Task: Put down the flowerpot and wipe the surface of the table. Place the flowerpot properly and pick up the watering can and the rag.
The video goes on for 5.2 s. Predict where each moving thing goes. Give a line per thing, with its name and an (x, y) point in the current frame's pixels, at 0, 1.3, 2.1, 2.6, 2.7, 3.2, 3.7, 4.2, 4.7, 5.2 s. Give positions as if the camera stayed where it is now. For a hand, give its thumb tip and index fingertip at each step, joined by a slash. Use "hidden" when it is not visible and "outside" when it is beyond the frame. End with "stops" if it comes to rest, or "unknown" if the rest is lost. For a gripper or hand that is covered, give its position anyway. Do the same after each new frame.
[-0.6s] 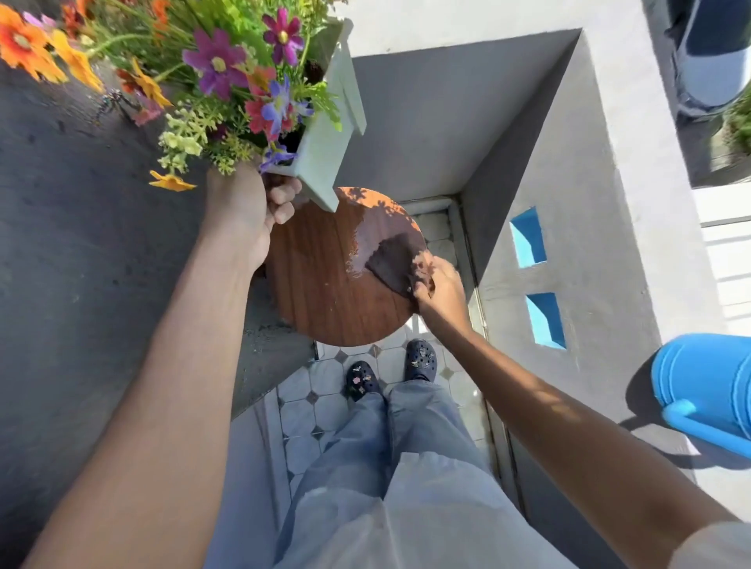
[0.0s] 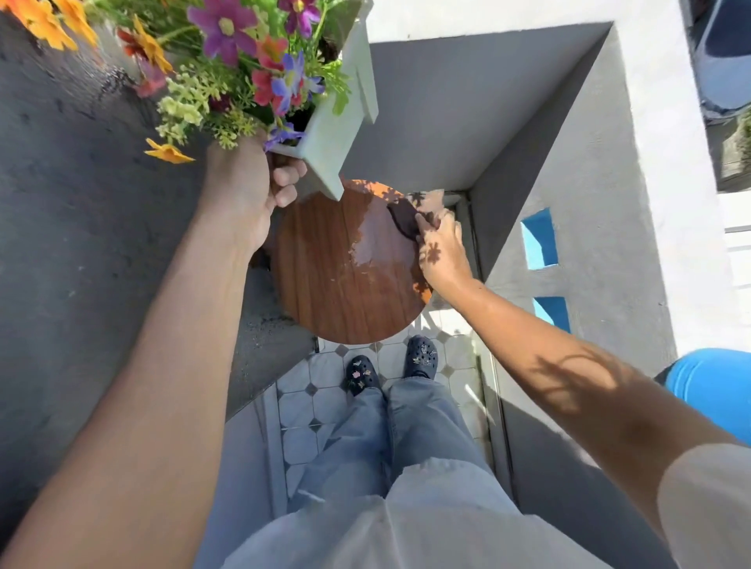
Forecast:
white flowerpot with colorful flowers: (246, 76) (237, 48) (250, 95) (291, 168) (294, 184) (333, 254) (355, 261) stops
brown rag: (413, 215) (345, 174) (335, 304) (409, 288) (395, 316) (486, 338) outside outside outside (690, 383)
blue watering can: (716, 389) (716, 389) (716, 389) (716, 389) (716, 389) (716, 389) (716, 389) (716, 389) (695, 354) (496, 282)
left hand: (253, 150)/(291, 138) (245, 126)/(273, 108) (283, 179)/(308, 162) (320, 262)/(344, 243) (330, 271)/(351, 254) (390, 320)/(406, 308) (537, 341)/(544, 352) outside outside (618, 313)/(597, 348)
right hand: (427, 244)/(427, 222) (345, 202)/(341, 180) (356, 335)/(342, 315) (414, 317)/(412, 306) (407, 342)/(401, 331) (491, 340)/(487, 321) outside outside outside (665, 400)/outside

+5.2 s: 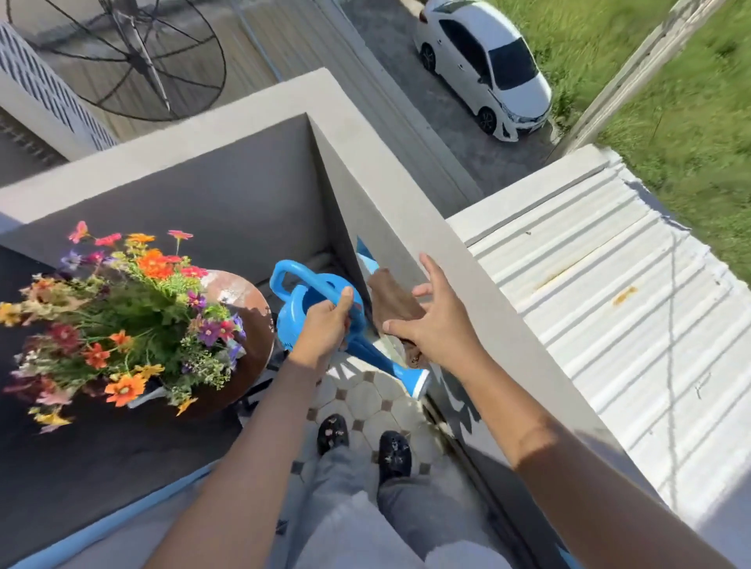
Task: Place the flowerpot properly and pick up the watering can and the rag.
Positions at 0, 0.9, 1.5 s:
brown rag: (395, 310) (370, 352) (350, 345)
blue watering can: (315, 305) (330, 339) (350, 328)
left hand: (349, 286)/(353, 316) (340, 340)/(339, 347) (332, 335)/(339, 339)
right hand: (380, 328)/(415, 258) (367, 354)/(375, 341) (358, 346)/(345, 336)

